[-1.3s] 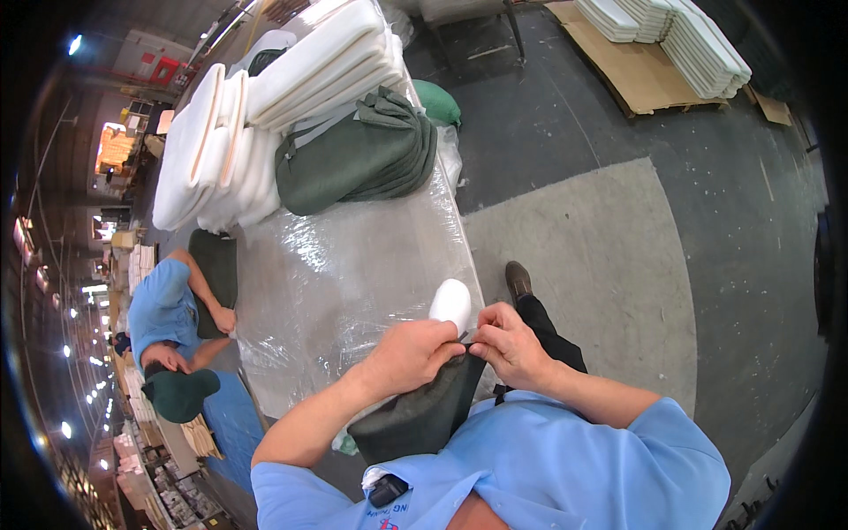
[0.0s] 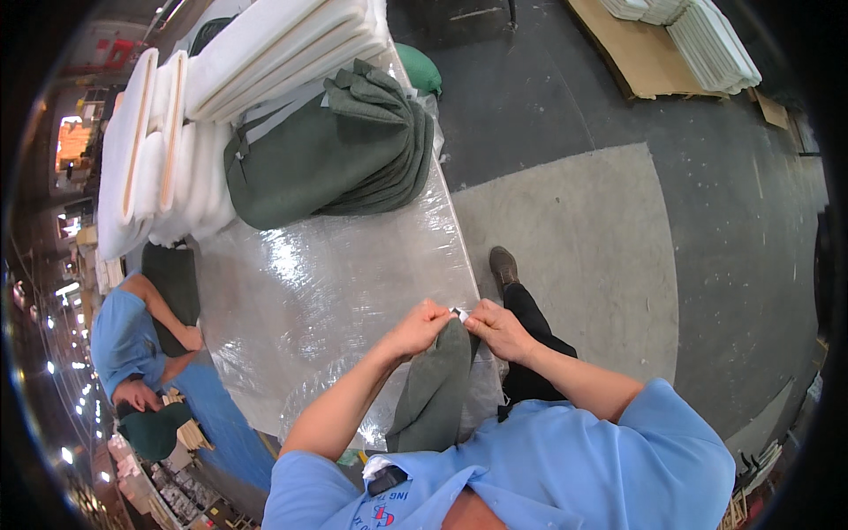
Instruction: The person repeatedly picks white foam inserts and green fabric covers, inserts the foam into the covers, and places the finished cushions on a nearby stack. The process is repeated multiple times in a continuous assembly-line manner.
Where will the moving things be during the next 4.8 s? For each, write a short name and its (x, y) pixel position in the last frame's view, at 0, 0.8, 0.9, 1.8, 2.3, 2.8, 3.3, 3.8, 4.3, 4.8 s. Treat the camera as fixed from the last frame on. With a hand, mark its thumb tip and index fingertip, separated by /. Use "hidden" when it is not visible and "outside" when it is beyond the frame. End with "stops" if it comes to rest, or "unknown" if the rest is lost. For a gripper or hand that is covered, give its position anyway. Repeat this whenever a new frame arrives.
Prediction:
green fabric cushion cover with white foam insert: (435, 384) (488, 394) (485, 394) (477, 398) (429, 449) (342, 416) (443, 419) (469, 400) (488, 408) (491, 410)
left hand: (456, 319)/(449, 332) (512, 311)/(500, 316) (504, 320)/(493, 322) (425, 376)/(425, 376) (435, 457)/(442, 453) (343, 432)/(343, 417) (424, 377)/(434, 367) (449, 352)/(453, 357) (480, 350)/(475, 354) (481, 355)/(468, 369)
right hand: (466, 322)/(471, 326) (509, 331)/(498, 326) (512, 332)/(499, 330) (533, 314)/(521, 297) (470, 433)/(427, 432) (407, 445)/(377, 404) (464, 489)/(448, 463) (515, 413)/(508, 406) (498, 338)/(494, 333) (494, 333)/(487, 333)

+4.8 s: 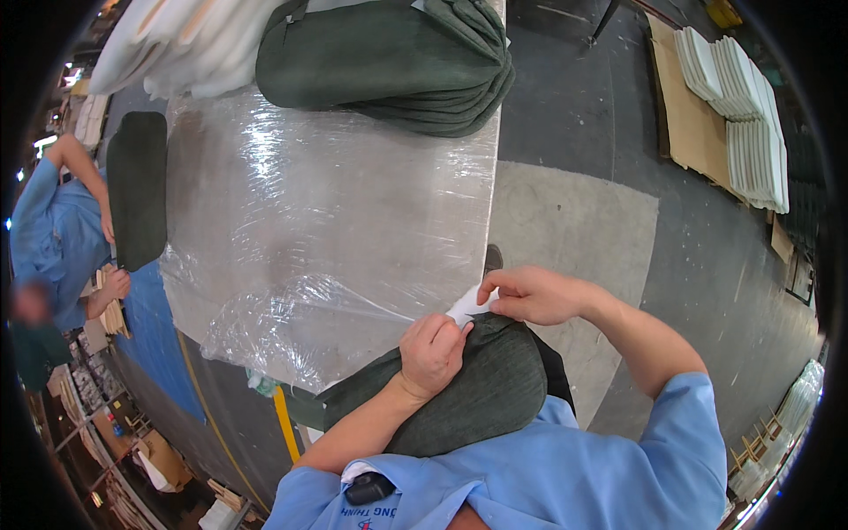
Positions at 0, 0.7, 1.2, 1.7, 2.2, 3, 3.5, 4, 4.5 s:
green fabric cushion cover with white foam insert: (464, 390) (445, 372) (434, 365) (442, 368) (458, 386) (450, 365) (463, 368) (463, 364) (488, 380)
left hand: (469, 328)/(452, 338) (447, 306)/(438, 308) (457, 304)/(454, 312) (462, 305)/(451, 309) (477, 314)/(460, 319) (481, 289)/(465, 294) (501, 291)/(481, 294) (507, 290)/(487, 290) (509, 316)/(495, 312)
right hand: (493, 309)/(483, 307) (475, 266)/(474, 260) (499, 323)/(485, 324) (517, 323)/(498, 331) (514, 308)/(487, 316) (498, 333)/(484, 334) (483, 343)/(475, 344) (478, 342)/(471, 339) (536, 311)/(524, 305)

